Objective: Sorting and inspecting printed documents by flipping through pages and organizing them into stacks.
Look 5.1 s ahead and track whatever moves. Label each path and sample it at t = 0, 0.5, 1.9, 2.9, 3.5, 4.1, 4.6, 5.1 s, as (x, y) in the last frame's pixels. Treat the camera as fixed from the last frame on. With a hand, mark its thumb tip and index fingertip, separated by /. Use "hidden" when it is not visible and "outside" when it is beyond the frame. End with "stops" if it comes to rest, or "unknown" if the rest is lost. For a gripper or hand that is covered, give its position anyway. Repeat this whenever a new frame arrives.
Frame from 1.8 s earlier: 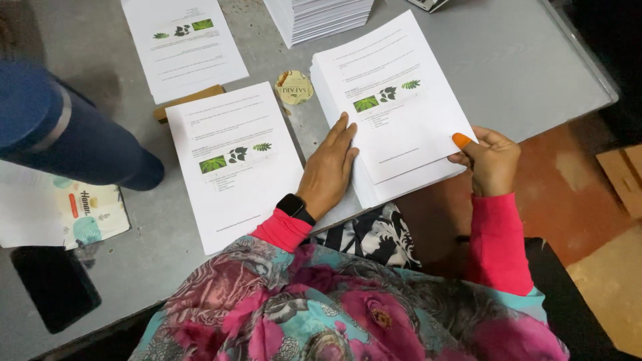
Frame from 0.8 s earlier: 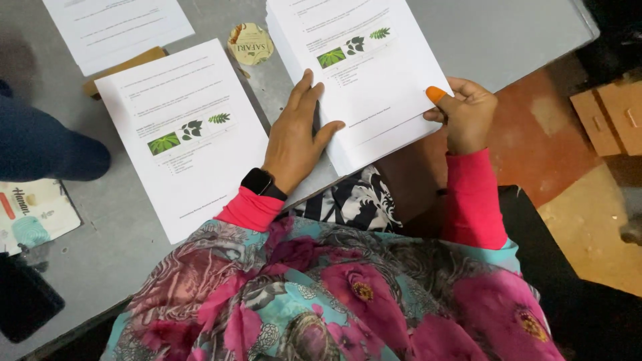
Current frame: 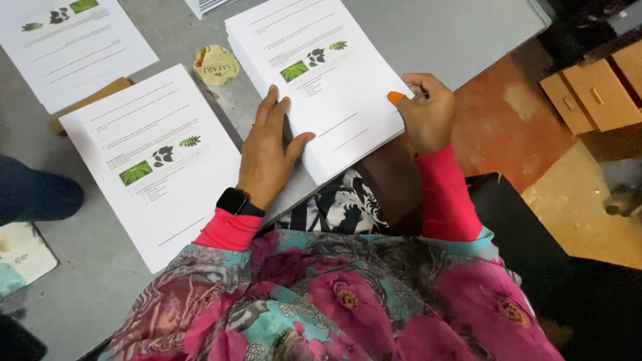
printed worksheet set with leaf pictures: (164, 162) (164, 162) (158, 158) (159, 155) (156, 161) (155, 160) (150, 163) (193, 149)
left hand: (312, 133)/(286, 101) (308, 134)/(274, 91) (178, 223)/(189, 194) (211, 232)/(213, 210) (193, 231)/(201, 206) (182, 231)/(203, 205) (184, 225)/(177, 195) (157, 212)/(120, 188)
right hand: (392, 93)/(400, 80) (387, 98)/(390, 86) (247, 189)/(234, 185) (244, 178)/(239, 175) (245, 181)/(234, 167) (257, 189)/(237, 175) (261, 170)/(244, 151) (252, 175)/(256, 154)

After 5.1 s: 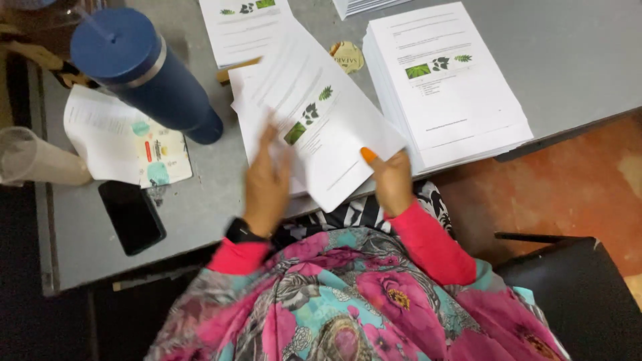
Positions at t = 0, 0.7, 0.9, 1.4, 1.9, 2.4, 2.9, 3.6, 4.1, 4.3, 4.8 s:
printed worksheet set with leaf pictures: (314, 118) (279, 142) (273, 138) (330, 125) (476, 65) (463, 69) (460, 72) (454, 77) (452, 77) (452, 79) (445, 83)
left hand: (289, 151)/(271, 124) (220, 151)/(196, 137) (228, 149)/(202, 130) (272, 100)/(254, 94) (418, 143)/(424, 127) (428, 151)/(430, 134) (429, 156)/(427, 137) stops
right hand: (358, 150)/(366, 134) (363, 144)/(365, 125) (362, 145)/(368, 121) (450, 143)/(451, 133) (539, 127)/(545, 119) (529, 119)/(536, 111) (524, 122)/(531, 114) (522, 124)/(528, 112) (521, 123)/(527, 109) (522, 125)/(528, 112) (532, 134)/(532, 116)

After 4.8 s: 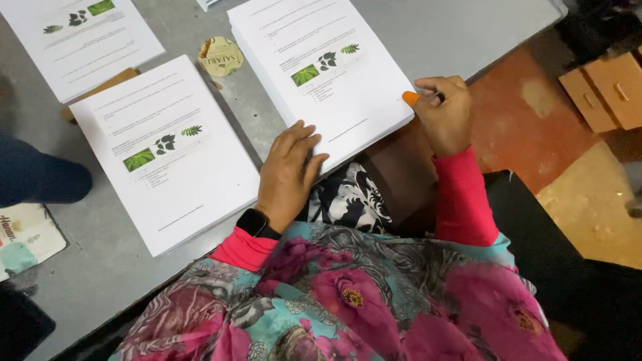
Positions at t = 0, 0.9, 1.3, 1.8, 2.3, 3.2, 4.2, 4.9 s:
left hand: (327, 155)/(319, 137) (254, 212)/(252, 191) (93, 358)/(73, 327) outside/(100, 324) outside (83, 247)/outside (79, 168)/outside (75, 167)/outside
right hand: (422, 101)/(416, 83) (372, 182)/(348, 176) (348, 307)/(314, 284) outside/(297, 348) outside (303, 224)/(284, 238) (301, 221)/(288, 227) (301, 224)/(285, 230)

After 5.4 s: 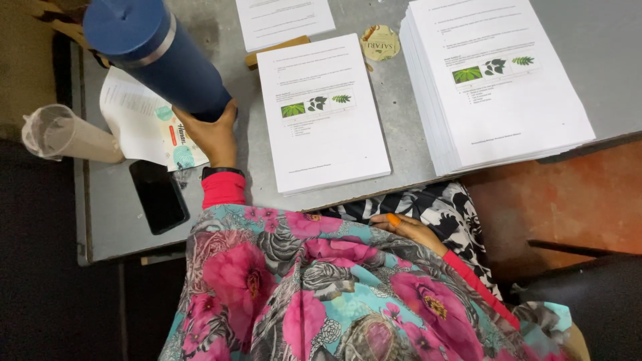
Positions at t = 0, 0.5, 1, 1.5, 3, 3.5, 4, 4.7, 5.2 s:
left hand: (236, 106)/(176, 91) (241, 132)/(193, 115) (277, 176)/(262, 147) (286, 180)/(271, 150) (305, 187)/(280, 150) (305, 189)/(281, 151) (253, 345)/(346, 280) (303, 284)/(334, 265) (351, 196)/(352, 182)
right hand: (393, 216)/(375, 218) (383, 225)/(369, 219) (402, 177)/(398, 143) (385, 178)/(387, 140) (385, 171)/(383, 146) (384, 173)/(383, 148) (566, 344)/(415, 303) (561, 304)/(415, 222) (395, 180)/(394, 149)

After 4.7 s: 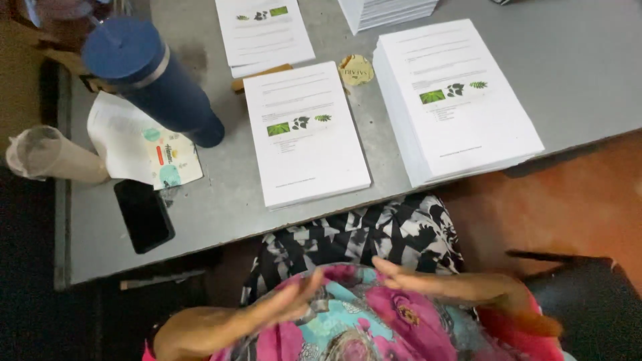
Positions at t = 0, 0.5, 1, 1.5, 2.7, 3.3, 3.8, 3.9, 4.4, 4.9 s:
printed worksheet page with leaf pictures: (303, 129) (303, 129) (303, 129) (302, 116) stops
left hand: (294, 288)/(324, 268) (337, 199)/(337, 186) (334, 179)/(322, 172) (330, 177)/(315, 170) (308, 158)/(300, 157) stops
right hand: (523, 275)/(396, 214) (377, 182)/(375, 154) (363, 165)/(350, 148) (357, 157)/(350, 143) (482, 292)/(374, 302) (420, 189)/(372, 198) (425, 187)/(374, 190) (451, 212)/(358, 210) (478, 262)/(347, 227) (488, 208)/(426, 115)

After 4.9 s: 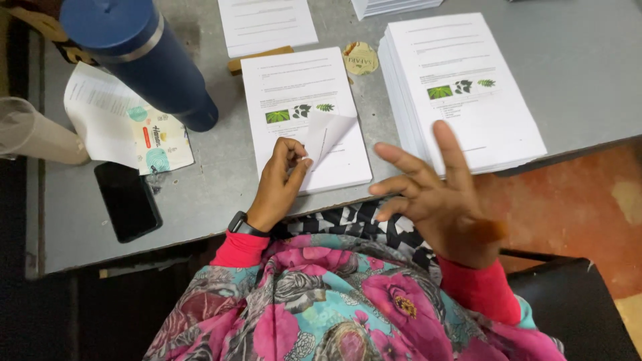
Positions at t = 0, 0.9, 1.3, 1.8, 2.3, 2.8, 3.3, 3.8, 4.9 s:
right hand: (507, 230)/(440, 127) (511, 359)/outside (455, 247)/(356, 180) (451, 349)/(395, 346) (502, 223)/(424, 153) (466, 218)/(397, 137) (505, 247)/(420, 162) (522, 301)/(406, 263) outside/(641, 137)

